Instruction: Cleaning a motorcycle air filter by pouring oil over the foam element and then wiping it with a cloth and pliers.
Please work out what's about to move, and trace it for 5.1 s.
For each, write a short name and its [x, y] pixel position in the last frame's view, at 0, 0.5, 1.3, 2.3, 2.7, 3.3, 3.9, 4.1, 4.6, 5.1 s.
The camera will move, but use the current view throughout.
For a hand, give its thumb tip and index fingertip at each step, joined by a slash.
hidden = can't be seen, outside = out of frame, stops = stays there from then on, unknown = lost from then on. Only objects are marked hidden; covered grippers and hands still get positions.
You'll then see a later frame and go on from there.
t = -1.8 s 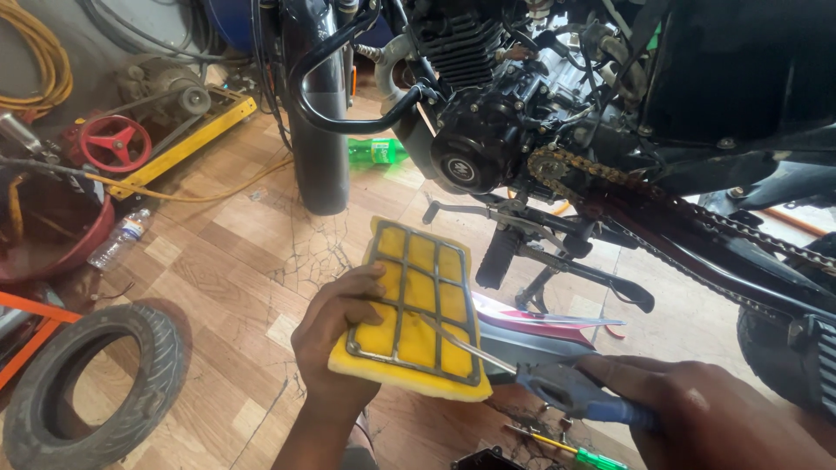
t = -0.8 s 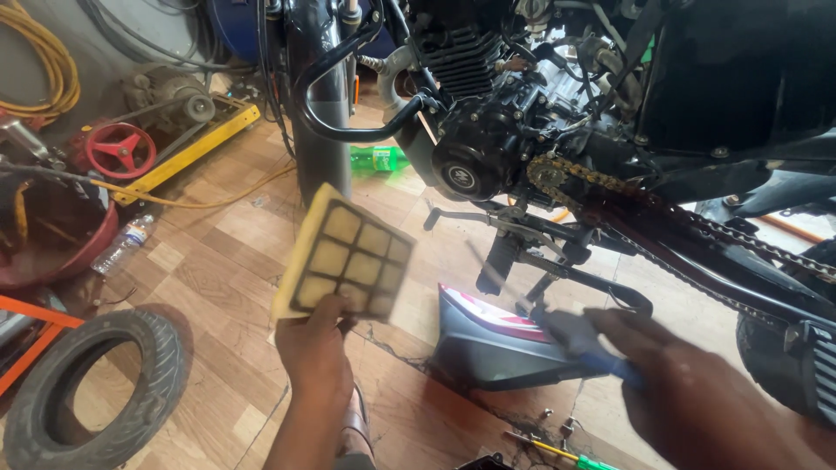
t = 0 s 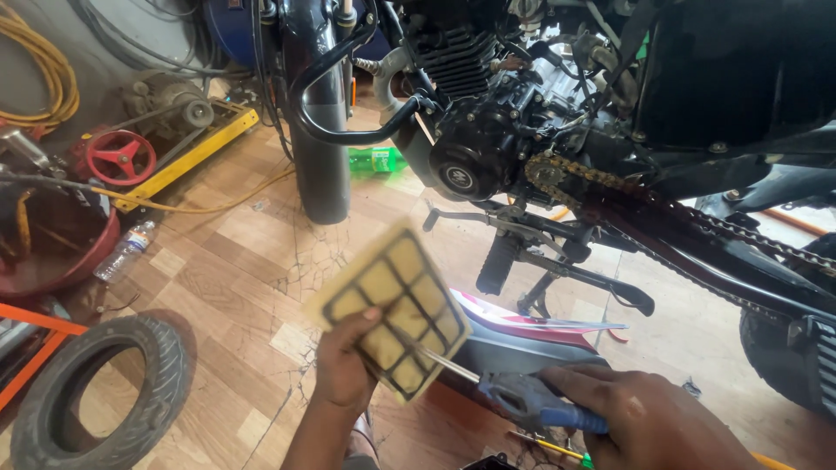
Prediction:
yellow foam air filter with black grid: [392, 312] [408, 317] [415, 330] [418, 332] [427, 362] [435, 372] [439, 373] [448, 380] [436, 369] [441, 367]
blue air blow gun with metal nozzle: [522, 397] [511, 406] [511, 414] [518, 415] [546, 370] [526, 404] [535, 390] [542, 372] [544, 388] [547, 365]
left hand: [361, 308]/[389, 295] [398, 308]/[415, 297] [389, 293]/[419, 296] [385, 294]/[420, 294] [363, 289]/[423, 296] [387, 298]/[439, 314] [391, 298]/[452, 316] [406, 302]/[457, 325] [403, 299]/[445, 322] [415, 304]/[441, 309]
right hand: [608, 436]/[552, 375] [577, 445]/[539, 383] [581, 454]/[538, 379] [579, 456]/[545, 388] [620, 403]/[562, 362] [603, 447]/[550, 388] [615, 429]/[572, 386] [622, 414]/[570, 356] [629, 428]/[568, 378] [621, 408]/[575, 358]

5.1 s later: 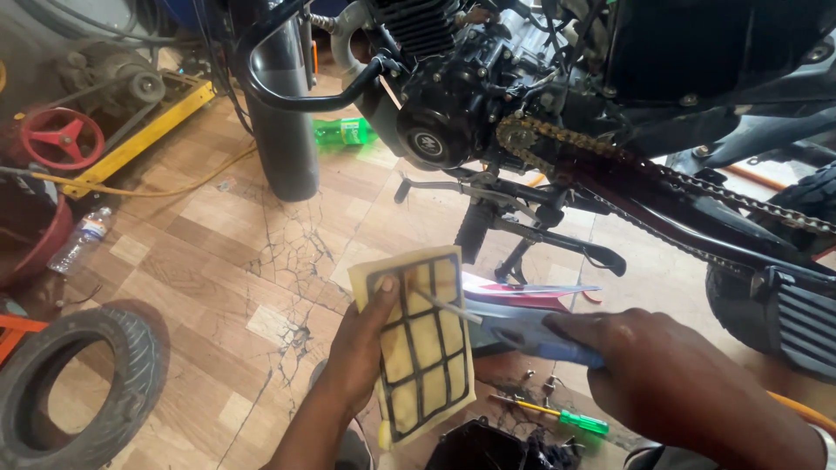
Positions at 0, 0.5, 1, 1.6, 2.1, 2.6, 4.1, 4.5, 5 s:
yellow foam air filter with black grid: [418, 341] [420, 341] [399, 328] [411, 336] [385, 308] [408, 318] [392, 304] stops
blue air blow gun with metal nozzle: [526, 333] [533, 319] [558, 315] [556, 311] [555, 329] [526, 346] [546, 357] [552, 334] [552, 337]
left hand: [387, 278]/[417, 282] [380, 271]/[419, 280] [355, 261]/[399, 276] [370, 269]/[410, 276] [354, 265]/[396, 264] [374, 277]/[420, 276] [354, 272]/[398, 264] [351, 269]/[398, 261] [347, 266]/[394, 257]
right hand: [600, 371]/[554, 325] [608, 363]/[562, 308] [633, 348]/[589, 322] [636, 343]/[592, 317] [628, 355]/[583, 331] [614, 382]/[553, 326] [640, 388]/[578, 371] [625, 365]/[574, 333] [625, 365]/[572, 334]

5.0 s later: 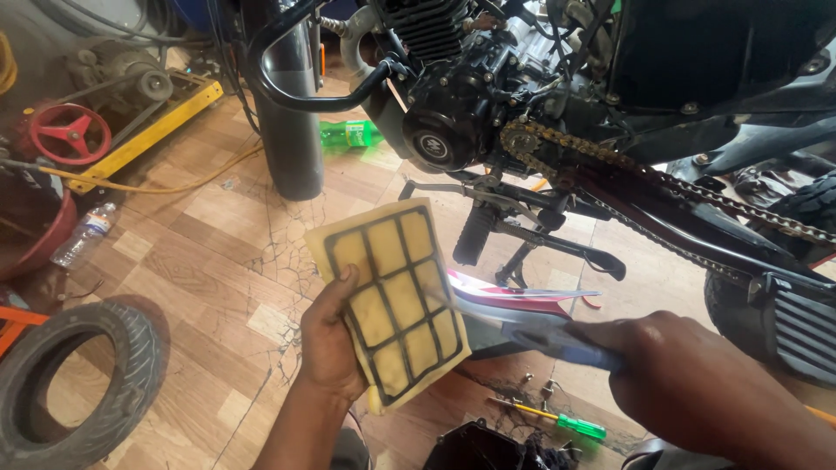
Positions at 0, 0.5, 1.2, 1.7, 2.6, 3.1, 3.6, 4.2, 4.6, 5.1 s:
yellow foam air filter with black grid: [392, 300] [380, 292] [364, 286] [362, 286] [367, 289] [375, 293] [379, 296] [366, 289] [360, 286] [311, 287]
blue air blow gun with metal nozzle: [549, 338] [556, 343] [538, 385] [538, 381] [520, 398] [520, 405] [520, 410] [543, 380] [545, 380] [529, 381]
left hand: [347, 266]/[394, 259] [338, 258]/[390, 253] [298, 249]/[359, 233] [297, 250]/[353, 232] [312, 250]/[364, 237] [333, 254]/[386, 247] [334, 256]/[386, 249] [311, 251]/[367, 238] [305, 249]/[359, 237] [241, 267]/[287, 238]
right hand: [621, 365]/[568, 335] [622, 372]/[572, 351] [610, 395]/[559, 380] [619, 399]/[563, 380] [601, 411]/[542, 376] [596, 425]/[544, 411] [585, 436]/[540, 408] [617, 392]/[566, 377] [621, 397]/[568, 379] [609, 393]/[548, 366]

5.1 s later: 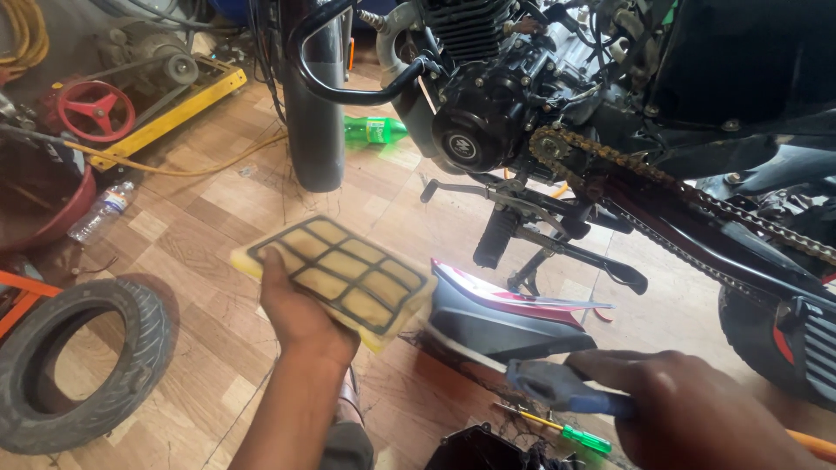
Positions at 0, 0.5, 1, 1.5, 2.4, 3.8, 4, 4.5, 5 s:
yellow foam air filter with black grid: [337, 275] [333, 270] [336, 279] [330, 265] [345, 268] [345, 270] [347, 271] [353, 274] [361, 275]
blue air blow gun with metal nozzle: [551, 384] [537, 379] [523, 396] [543, 403] [545, 378] [535, 373] [536, 374] [535, 382] [537, 388]
left hand: [270, 250]/[315, 224] [255, 263]/[312, 232] [319, 234]/[343, 222] [281, 229]/[316, 223] [270, 242]/[321, 222] [269, 256]/[321, 225] [266, 259]/[318, 227] [273, 242]/[329, 223] [288, 233]/[337, 218]
right hand: [634, 401]/[571, 369] [615, 414]/[550, 349] [610, 439]/[535, 351] [602, 428]/[555, 359] [616, 406]/[562, 335] [601, 419]/[554, 327] [602, 418]/[554, 330] [591, 420]/[548, 336] [605, 414]/[563, 344]

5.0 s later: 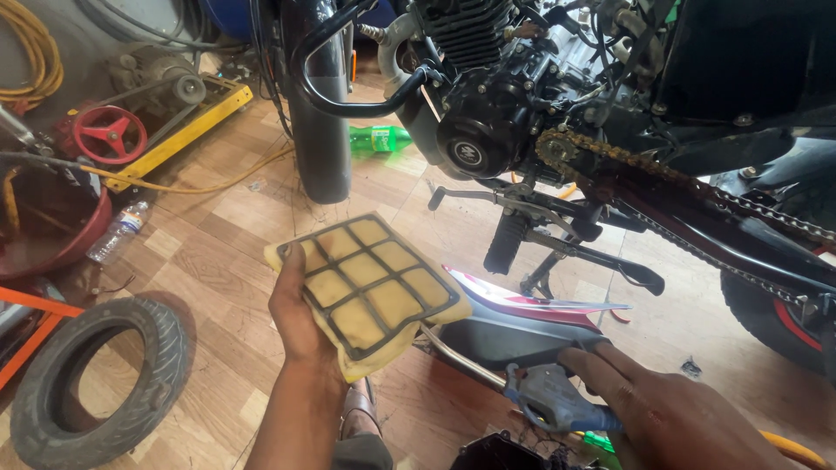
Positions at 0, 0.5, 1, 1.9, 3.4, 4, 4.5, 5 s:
yellow foam air filter with black grid: [367, 287] [366, 287] [382, 291] [346, 281] [452, 300] [392, 244] [411, 258] [427, 275]
blue air blow gun with metal nozzle: [549, 396] [553, 401] [549, 402] [548, 401] [597, 325] [585, 381] [570, 375] [558, 364]
left hand: [294, 249]/[342, 232] [292, 252]/[342, 236] [315, 252]/[366, 238] [278, 259]/[326, 237] [394, 251]/[447, 257] [362, 228]/[379, 220] [387, 231]/[395, 231] [395, 234]/[417, 248]
right hand: [619, 421]/[574, 350] [623, 434]/[580, 371] [600, 445]/[575, 376] [602, 444]/[560, 366] [613, 367]/[609, 300] [637, 424]/[607, 362] [626, 425]/[595, 371] [616, 415]/[581, 366]

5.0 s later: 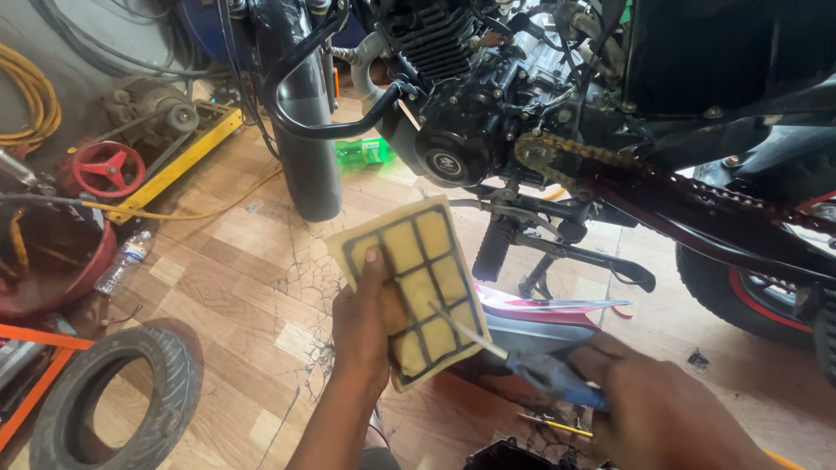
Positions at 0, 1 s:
yellow foam air filter with black grid: [411, 291] [441, 278]
blue air blow gun with metal nozzle: [549, 373] [601, 367]
left hand: [374, 253]/[401, 264] [435, 302]/[425, 277]
right hand: [609, 425]/[572, 375] [664, 411]/[615, 353]

